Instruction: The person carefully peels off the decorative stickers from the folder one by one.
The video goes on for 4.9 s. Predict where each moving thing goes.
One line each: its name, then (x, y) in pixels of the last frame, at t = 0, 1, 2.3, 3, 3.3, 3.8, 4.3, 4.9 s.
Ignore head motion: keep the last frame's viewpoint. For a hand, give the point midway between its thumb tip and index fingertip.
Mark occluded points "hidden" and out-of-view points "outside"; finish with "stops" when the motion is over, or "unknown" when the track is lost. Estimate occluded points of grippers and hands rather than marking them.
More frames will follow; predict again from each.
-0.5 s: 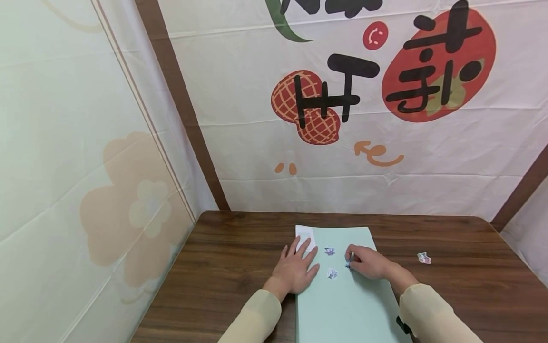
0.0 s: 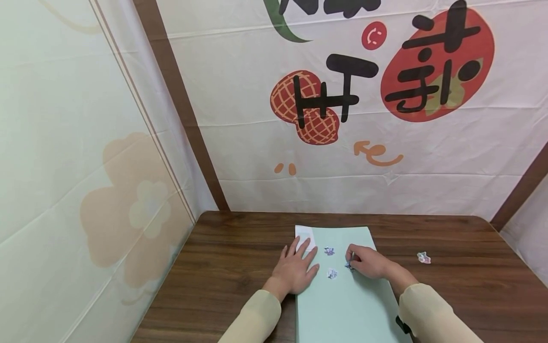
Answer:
blue and white cartoon sticker: (349, 264) (349, 264) (352, 263) (368, 264) (382, 264) (404, 266) (432, 270) (441, 265)
right hand: (337, 261) (338, 260) (341, 256) (356, 258) (369, 258) (391, 260) (420, 261) (432, 258)

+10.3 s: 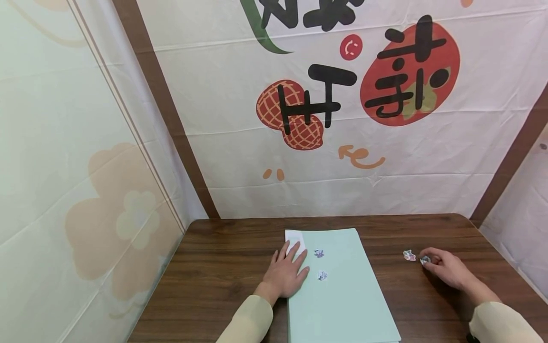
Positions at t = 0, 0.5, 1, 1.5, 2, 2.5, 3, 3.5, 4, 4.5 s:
right hand: (409, 259) (409, 260) (392, 251) (364, 247) (349, 248) (335, 250) (326, 252) (318, 253) (309, 252) (306, 253)

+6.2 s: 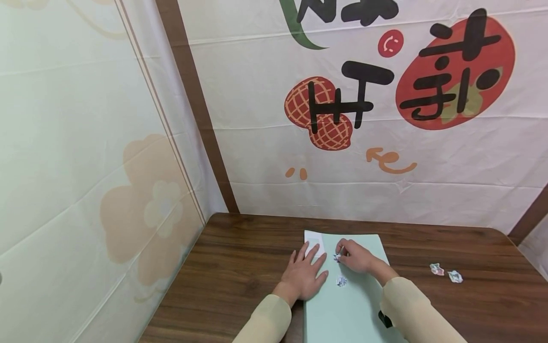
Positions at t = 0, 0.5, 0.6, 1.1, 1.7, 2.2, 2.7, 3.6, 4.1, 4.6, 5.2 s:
purple cartoon sticker: (337, 257) (337, 257) (337, 257) (338, 257) (338, 257) (338, 257) (339, 258) (340, 257) (340, 257) (341, 256) (353, 256)
right hand: (326, 255) (326, 254) (326, 254) (326, 253) (326, 252) (327, 252) (328, 252) (329, 252) (330, 251) (331, 251) (341, 252)

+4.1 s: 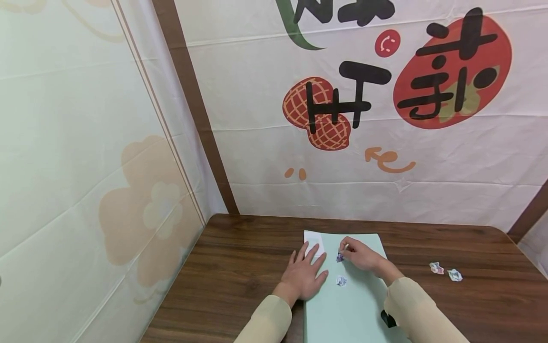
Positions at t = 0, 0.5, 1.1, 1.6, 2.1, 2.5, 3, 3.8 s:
purple cartoon sticker: (340, 256) (341, 256) (352, 256) (371, 259) (387, 261) (404, 266) (427, 271) (455, 286)
right hand: (330, 251) (330, 251) (340, 252) (359, 253) (376, 256) (392, 260) (415, 265) (442, 278)

